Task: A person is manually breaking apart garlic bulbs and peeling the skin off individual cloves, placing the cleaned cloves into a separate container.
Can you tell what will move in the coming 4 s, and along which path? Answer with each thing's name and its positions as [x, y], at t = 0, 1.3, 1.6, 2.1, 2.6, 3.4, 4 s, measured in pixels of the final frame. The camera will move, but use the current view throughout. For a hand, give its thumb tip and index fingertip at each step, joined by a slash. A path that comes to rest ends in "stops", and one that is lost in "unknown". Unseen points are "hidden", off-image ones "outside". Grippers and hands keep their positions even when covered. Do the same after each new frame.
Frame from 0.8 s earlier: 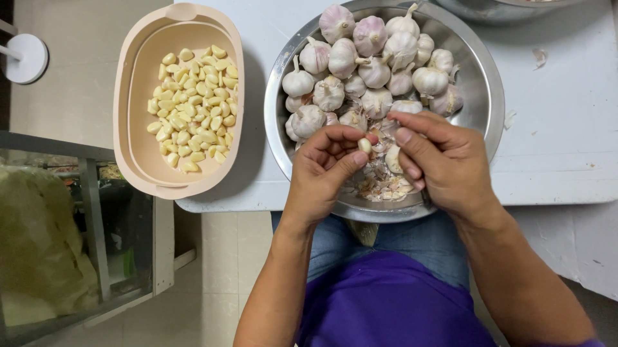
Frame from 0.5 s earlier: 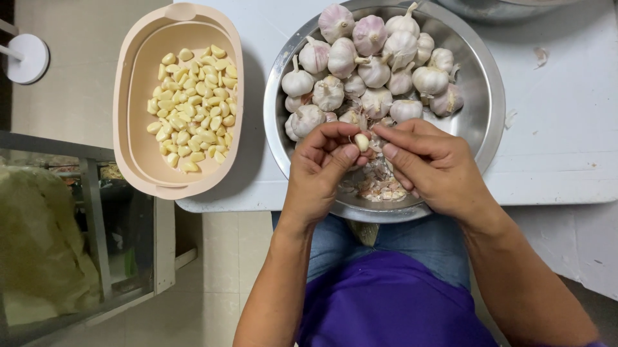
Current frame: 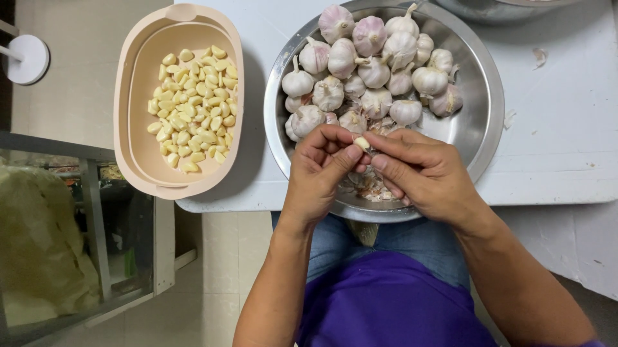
left hand: [356, 148]/[353, 139] [367, 158]/[348, 136] [367, 160]/[348, 138] [365, 158]/[351, 137] [361, 150]/[354, 134] [361, 147]/[359, 128] [352, 141]/[357, 125]
right hand: [377, 159]/[368, 130] [378, 162]/[367, 134] [377, 163]/[367, 139] [388, 145]/[380, 126] [375, 152]/[366, 126] [384, 140]/[378, 120] [381, 151]/[376, 119]

